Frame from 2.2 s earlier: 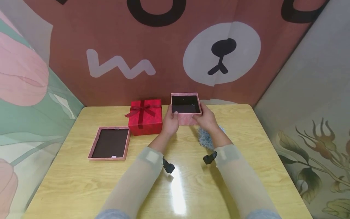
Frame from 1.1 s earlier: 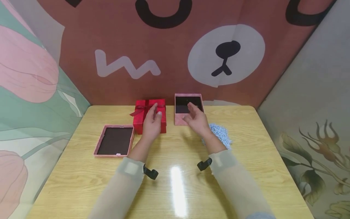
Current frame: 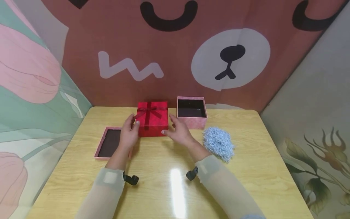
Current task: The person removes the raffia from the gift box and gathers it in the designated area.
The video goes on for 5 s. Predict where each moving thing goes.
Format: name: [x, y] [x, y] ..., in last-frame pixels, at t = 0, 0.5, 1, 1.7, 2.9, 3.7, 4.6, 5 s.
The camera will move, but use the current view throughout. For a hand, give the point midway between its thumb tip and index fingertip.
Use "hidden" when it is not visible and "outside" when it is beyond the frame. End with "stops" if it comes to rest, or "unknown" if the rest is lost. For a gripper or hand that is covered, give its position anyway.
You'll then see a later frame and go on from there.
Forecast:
red gift box base: [153, 131] [153, 131] [155, 131] [156, 136] [158, 150] [168, 159] [185, 158] [188, 157]
red lid with ribbon bow: [152, 115] [152, 115] [153, 116] [155, 119] [157, 132] [167, 140] [184, 139] [187, 138]
left hand: [137, 117] [138, 119] [140, 121] [141, 125] [144, 140] [153, 149] [171, 148] [174, 148]
right hand: [167, 122] [165, 122] [167, 121] [170, 126] [174, 140] [184, 150] [201, 150] [203, 148]

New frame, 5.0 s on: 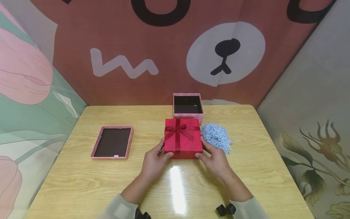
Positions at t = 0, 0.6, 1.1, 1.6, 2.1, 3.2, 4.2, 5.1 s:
red gift box base: [184, 155] [185, 139] stops
red lid with ribbon bow: [183, 136] [184, 134] [183, 130] [177, 127] [167, 127] [147, 128] [137, 139] [144, 143]
left hand: [170, 145] [171, 143] [169, 139] [161, 139] [151, 139] [130, 138] [123, 149] [133, 151]
right hand: [200, 145] [202, 144] [201, 140] [195, 138] [189, 140] [167, 140] [154, 149] [158, 152]

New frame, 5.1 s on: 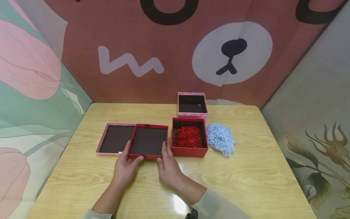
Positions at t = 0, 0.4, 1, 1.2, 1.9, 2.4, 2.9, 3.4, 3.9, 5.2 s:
left hand: [138, 149] [139, 149] [138, 148] [138, 148] [136, 148] [134, 148] [135, 145] [144, 142] [158, 139] [179, 140]
right hand: [162, 150] [163, 150] [163, 148] [163, 148] [163, 148] [161, 148] [161, 147] [163, 144] [172, 140] [186, 133]

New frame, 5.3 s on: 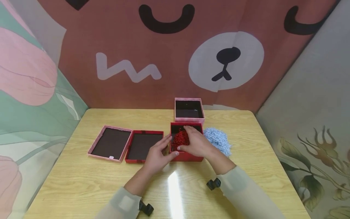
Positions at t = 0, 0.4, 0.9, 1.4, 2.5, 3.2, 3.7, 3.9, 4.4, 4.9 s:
red raffia bunch: [182, 139] [180, 139] [178, 141] [177, 143] [179, 145] [188, 143] [194, 143] [197, 146] [206, 154] [212, 162]
right hand: [183, 137] [181, 137] [178, 141] [175, 143] [180, 148] [185, 143] [193, 141] [195, 143] [205, 151] [212, 157]

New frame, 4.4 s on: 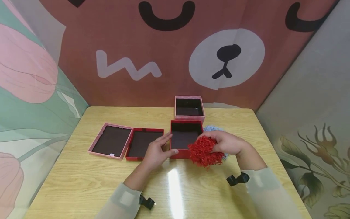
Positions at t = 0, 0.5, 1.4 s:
red raffia bunch: [206, 152] [212, 159] [218, 165]
right hand: [205, 148] [212, 155] [217, 159]

